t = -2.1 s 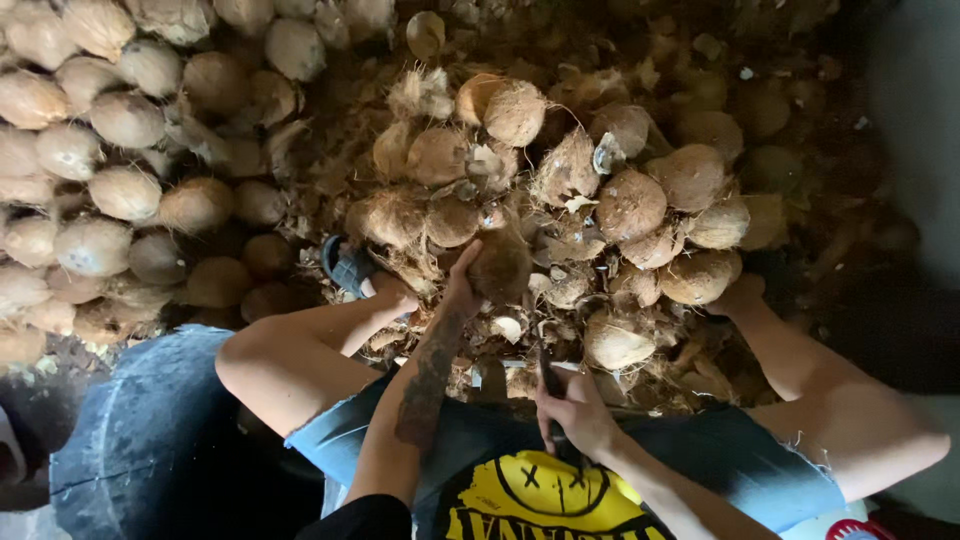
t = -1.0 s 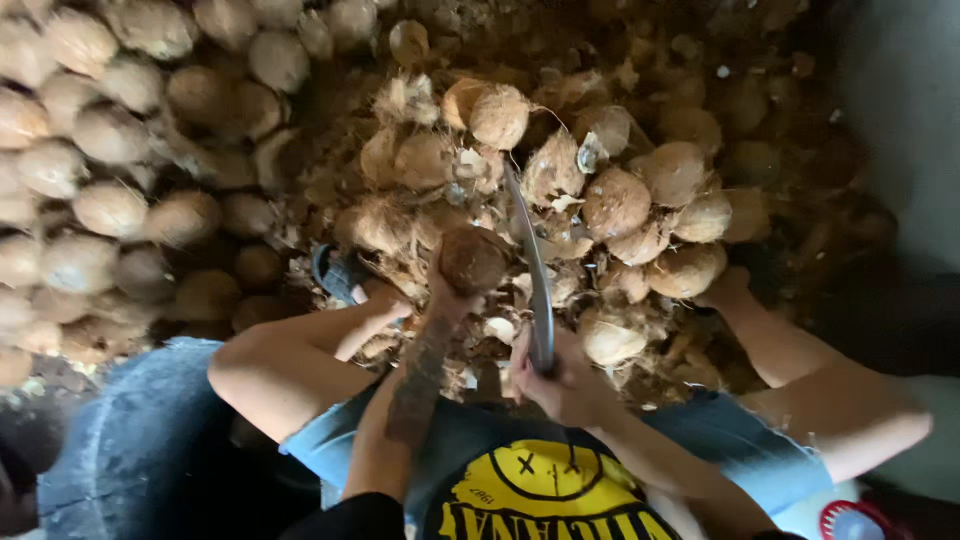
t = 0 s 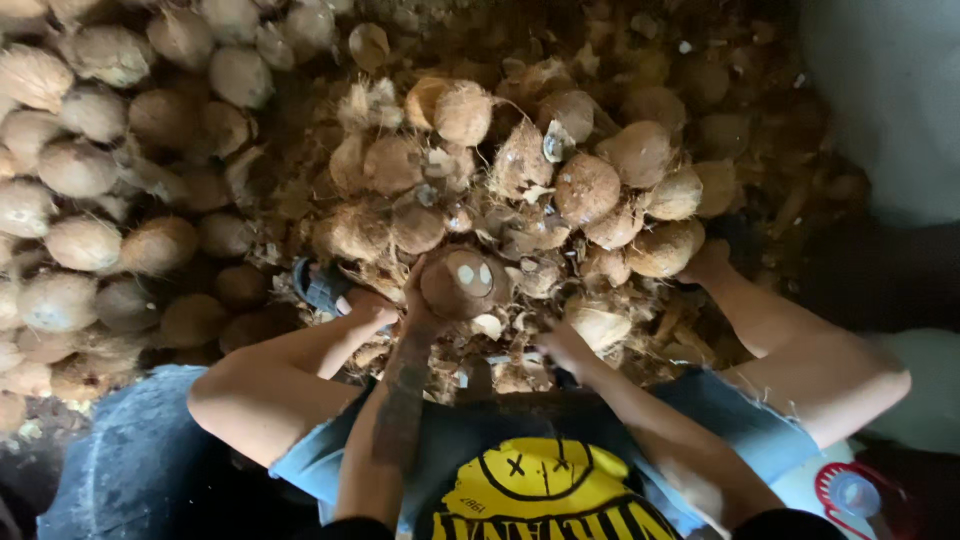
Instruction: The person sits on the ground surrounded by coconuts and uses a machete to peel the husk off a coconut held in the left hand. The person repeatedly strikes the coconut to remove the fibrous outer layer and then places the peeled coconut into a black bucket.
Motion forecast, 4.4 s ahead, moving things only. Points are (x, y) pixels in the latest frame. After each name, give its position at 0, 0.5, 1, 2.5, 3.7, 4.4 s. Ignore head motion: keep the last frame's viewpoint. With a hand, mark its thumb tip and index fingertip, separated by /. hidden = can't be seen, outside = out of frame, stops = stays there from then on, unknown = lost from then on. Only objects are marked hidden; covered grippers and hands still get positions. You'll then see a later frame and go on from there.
curved machete: (559, 300) (569, 317) (665, 349) hidden (521, 311) (545, 311)
left hand: (426, 259)/(459, 259) (420, 256)/(453, 255) (422, 259)/(445, 262) (423, 265)/(444, 260) (445, 269)/(466, 270) (421, 261)/(445, 256)
right hand: (534, 358)/(539, 346) (518, 373)/(522, 356) (534, 361)/(546, 363) (537, 375)/(544, 390) (543, 369)/(541, 366) (541, 367)/(544, 351)

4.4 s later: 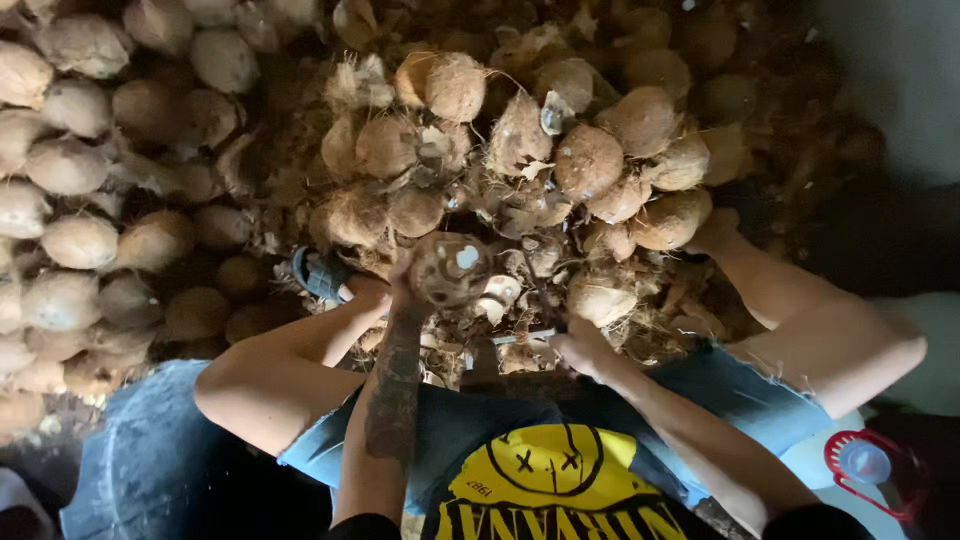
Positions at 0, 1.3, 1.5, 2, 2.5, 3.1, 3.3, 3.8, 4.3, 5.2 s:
curved machete: (537, 289) (692, 411) (499, 285) (476, 274) (623, 373) (671, 297) (559, 321) (619, 352) (613, 289) (516, 302)
left hand: (408, 243)/(433, 237) (436, 240)/(447, 237) (446, 244)/(442, 230) (428, 245)/(441, 235) (417, 240)/(441, 241) (427, 240)/(449, 235) (428, 235)/(452, 240) (427, 237)/(446, 243) (426, 240)/(451, 244) (406, 237)/(424, 234)
right hand: (535, 346)/(538, 330) (524, 354)/(535, 352) (519, 346)/(515, 339) (507, 349)/(525, 362) (522, 349)/(519, 336) (566, 356)/(571, 359) (525, 347)/(531, 344) (519, 321)/(528, 309) (533, 331)/(543, 343) (513, 356)/(524, 350)

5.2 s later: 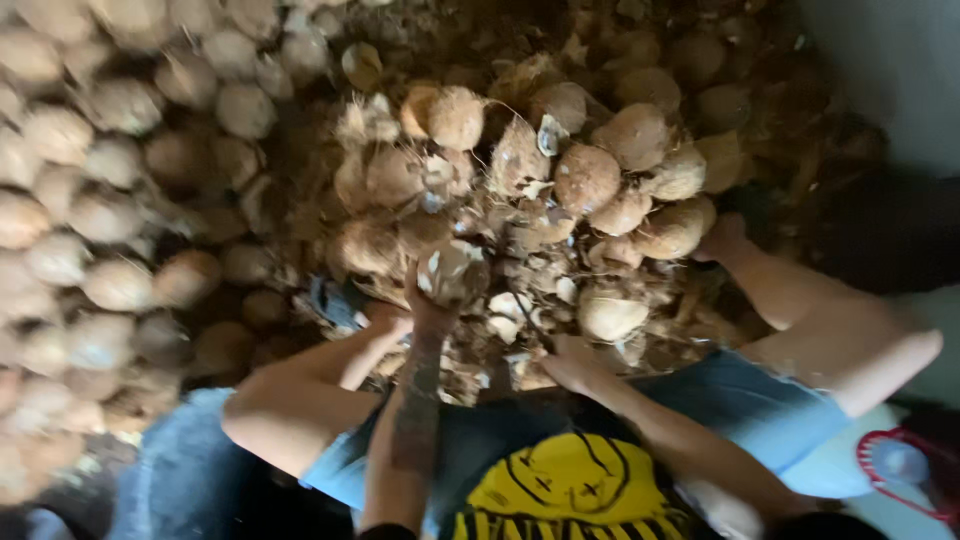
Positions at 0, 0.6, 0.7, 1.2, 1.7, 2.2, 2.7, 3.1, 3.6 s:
brown coconut with white patches: (453, 274) (440, 259) (427, 245) (466, 277) (467, 286) (468, 270) (472, 278) (463, 268) (466, 273)
curved machete: (528, 315) (552, 300) (556, 297) (511, 300) (631, 334) (586, 255) (516, 308) (589, 336) (517, 296)
left hand: (419, 256)/(437, 253) (401, 244)/(423, 242) (385, 243)/(408, 236) (447, 256)/(467, 273) (447, 262)/(465, 272) (436, 248)/(461, 248) (446, 253)/(467, 247) (445, 246)/(458, 251) (453, 253)/(471, 260)
right hand: (526, 368)/(538, 363) (543, 355)/(550, 351) (549, 341)/(555, 352) (537, 360)/(539, 363) (541, 364)/(548, 364) (557, 368)/(556, 365) (527, 367)/(559, 380) (566, 379)/(563, 386) (539, 364)/(549, 362)

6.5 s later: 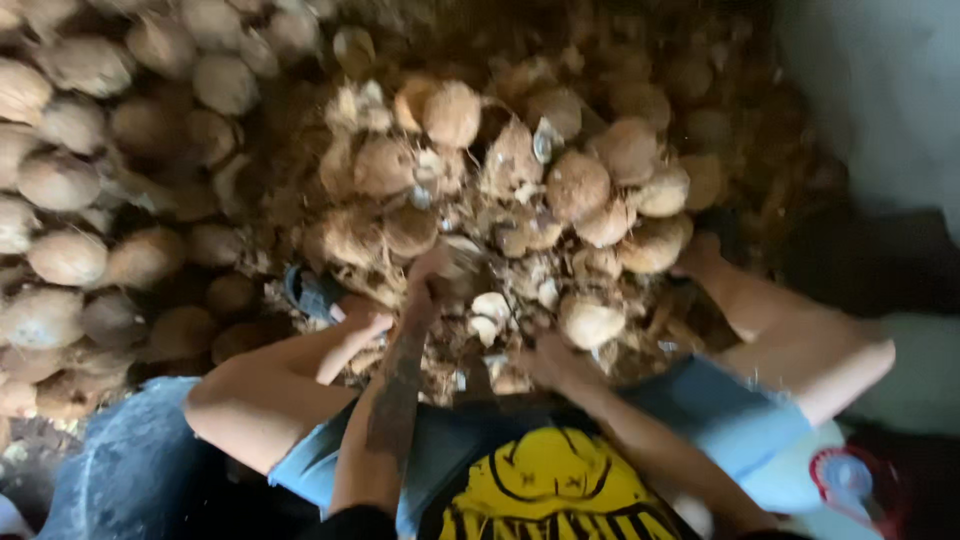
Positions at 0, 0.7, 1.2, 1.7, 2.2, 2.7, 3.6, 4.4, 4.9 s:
brown coconut with white patches: (458, 270) (453, 253) (459, 244) (446, 248) (481, 273) (458, 271) (469, 281) (467, 283) (453, 281)
curved machete: (516, 307) (618, 341) (493, 289) (533, 297) (561, 282) (567, 307) (543, 297) (548, 192) (560, 134)
left hand: (446, 243)/(448, 257) (446, 249)/(433, 236) (450, 244)/(433, 238) (422, 248)/(429, 238) (453, 250)/(480, 261) (429, 250)/(454, 247) (444, 253)/(475, 255) (454, 247)/(459, 262) (430, 238)/(442, 255)
right hand: (515, 363)/(538, 373) (521, 368)/(524, 352) (490, 361)/(494, 361) (508, 348)/(506, 351) (542, 335)/(543, 342) (541, 364)/(545, 363) (542, 358)/(551, 355) (537, 261)/(567, 237) (561, 184)/(586, 163)

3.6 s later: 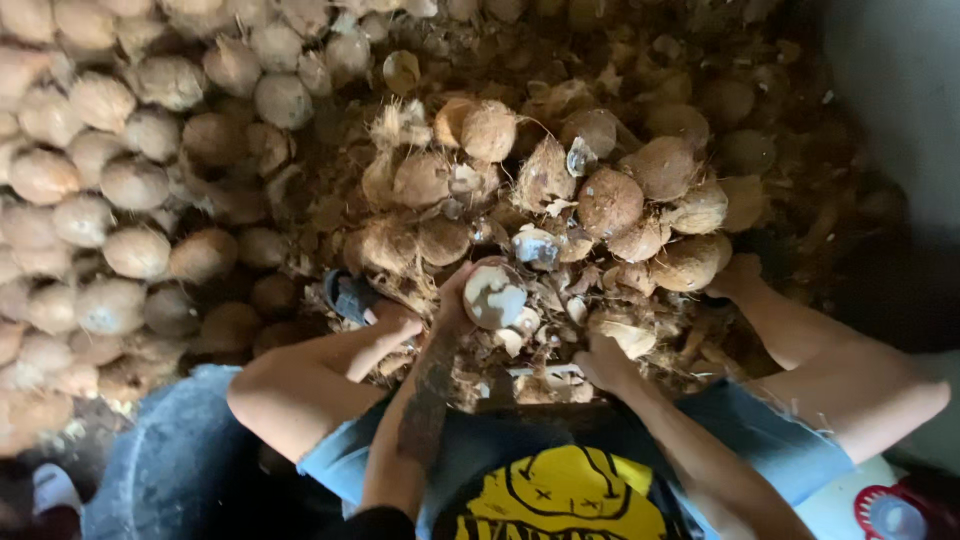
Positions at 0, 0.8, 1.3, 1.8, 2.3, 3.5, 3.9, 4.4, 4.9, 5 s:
brown coconut with white patches: (494, 295) (491, 298) (477, 296) (255, 257) (269, 450) (356, 431) (356, 431) hidden hidden hidden
curved machete: (567, 312) (572, 207) (585, 150) hidden hidden hidden hidden hidden (586, 142) (583, 144)
left hand: (469, 266)/(500, 268) (479, 259)/(484, 275) (456, 251)/(467, 268) (138, 264)/(170, 268) (110, 530)/(165, 503) (291, 466)/(303, 463) (201, 441)/(193, 465) (251, 228)/(255, 234) (391, 216)/(371, 223) (412, 218)/(371, 215)
right hand: (565, 374)/(574, 371) (561, 276)/(592, 253) (587, 201)/(613, 181) (215, 295)/(192, 257) (154, 537)/(150, 513) (289, 461)/(287, 458) (178, 415)/(162, 410) (419, 103)/(403, 86) (592, 199)/(613, 185) (584, 202)/(615, 185)

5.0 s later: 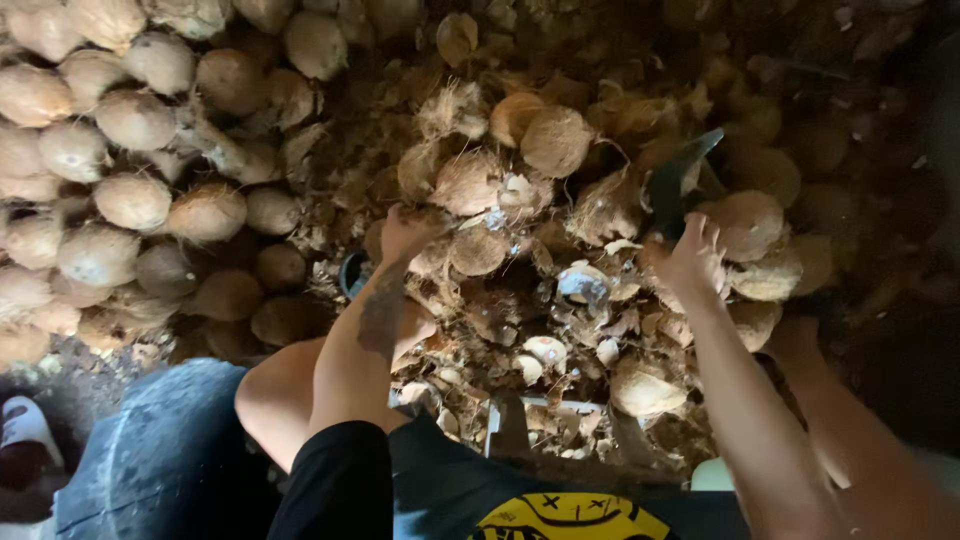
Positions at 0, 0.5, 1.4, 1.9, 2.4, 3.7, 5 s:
curved machete: (670, 183) (724, 223) outside outside (590, 387) (687, 251) (687, 251)
fibrous brown coconut: (418, 237) (423, 255) (575, 294) (570, 298) (529, 322) (553, 379) (580, 374)
left hand: (455, 226)/(406, 207) (428, 224)/(416, 218) (549, 292)/(558, 267) (528, 258)/(553, 279) (502, 282)/(512, 324) (546, 338)/(561, 357) (558, 308)/(582, 334)
right hand: (651, 243)/(689, 229) (656, 285)/(685, 265) (660, 481)/(672, 491) (807, 514)/(829, 527) (565, 422)/(565, 426) (635, 301)/(614, 294) (644, 359)/(635, 352)

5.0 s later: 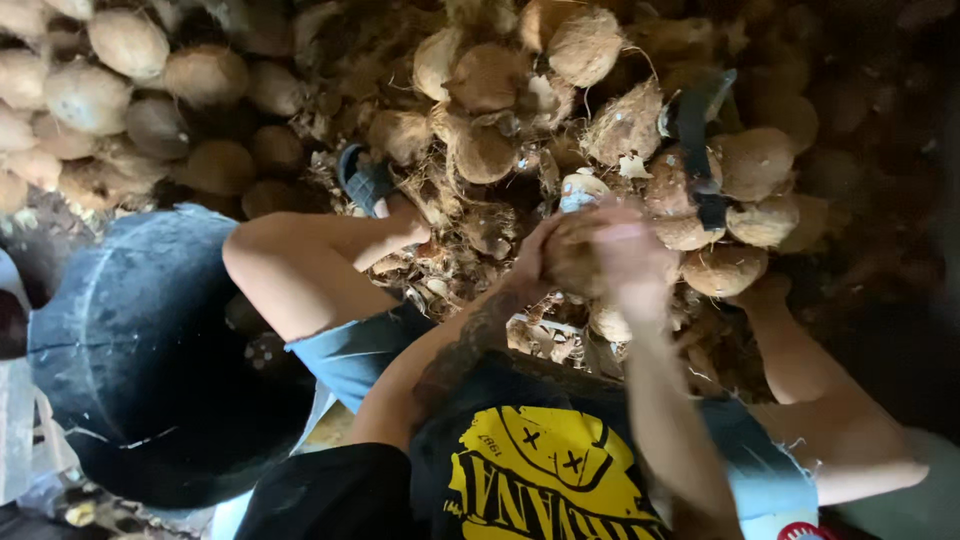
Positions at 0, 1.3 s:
left hand: (568, 200)/(587, 230) (598, 234)/(607, 246)
right hand: (652, 233)/(642, 234) (818, 133)/(705, 187)

